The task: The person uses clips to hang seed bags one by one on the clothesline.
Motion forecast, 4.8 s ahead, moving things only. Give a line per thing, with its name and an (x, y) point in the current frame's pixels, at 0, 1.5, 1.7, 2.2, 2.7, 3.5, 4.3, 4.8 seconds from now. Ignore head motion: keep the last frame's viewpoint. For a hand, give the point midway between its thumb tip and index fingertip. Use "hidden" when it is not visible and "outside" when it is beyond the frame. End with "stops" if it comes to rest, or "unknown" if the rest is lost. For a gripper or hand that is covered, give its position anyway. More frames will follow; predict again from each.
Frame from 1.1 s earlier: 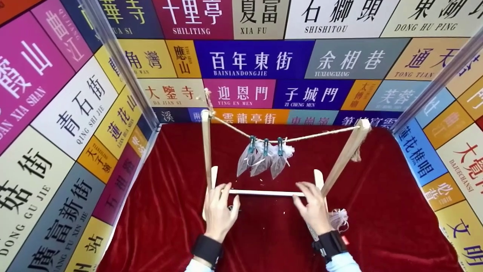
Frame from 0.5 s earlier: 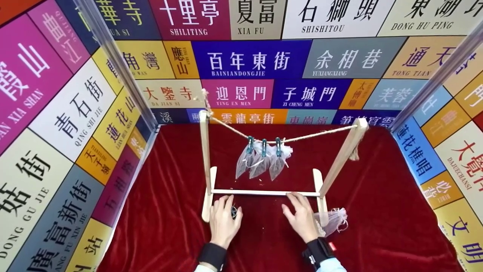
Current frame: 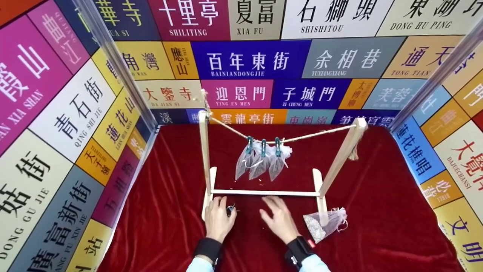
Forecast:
teal clothes clip: (230, 211) hidden hidden hidden (252, 207) (255, 204) (260, 199) (265, 199)
left hand: (235, 198) (238, 215) (237, 216) (245, 218) (261, 207) (266, 199) (269, 196) (273, 197)
right hand: (266, 200) (268, 204) (266, 205) (265, 206) (262, 210) (268, 207) (284, 201) (340, 204)

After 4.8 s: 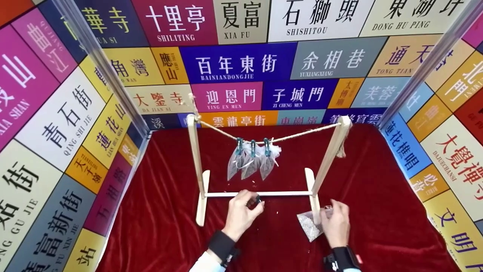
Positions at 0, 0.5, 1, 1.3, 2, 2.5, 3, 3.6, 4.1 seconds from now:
teal clothes clip: (257, 199) (261, 205) (266, 197) (268, 176) (280, 138) (281, 141) (281, 140) stops
white mesh seed bag: (314, 223) (315, 223) (313, 216) (308, 201) (297, 170) (293, 166) (289, 155) (286, 158) (286, 160)
left hand: (266, 197) (267, 198) (268, 188) (269, 171) (283, 129) (285, 128) (285, 129) (289, 131) (288, 135)
right hand: (332, 201) (336, 207) (321, 201) (321, 186) (308, 155) (303, 149) (300, 137) (293, 137) (294, 139)

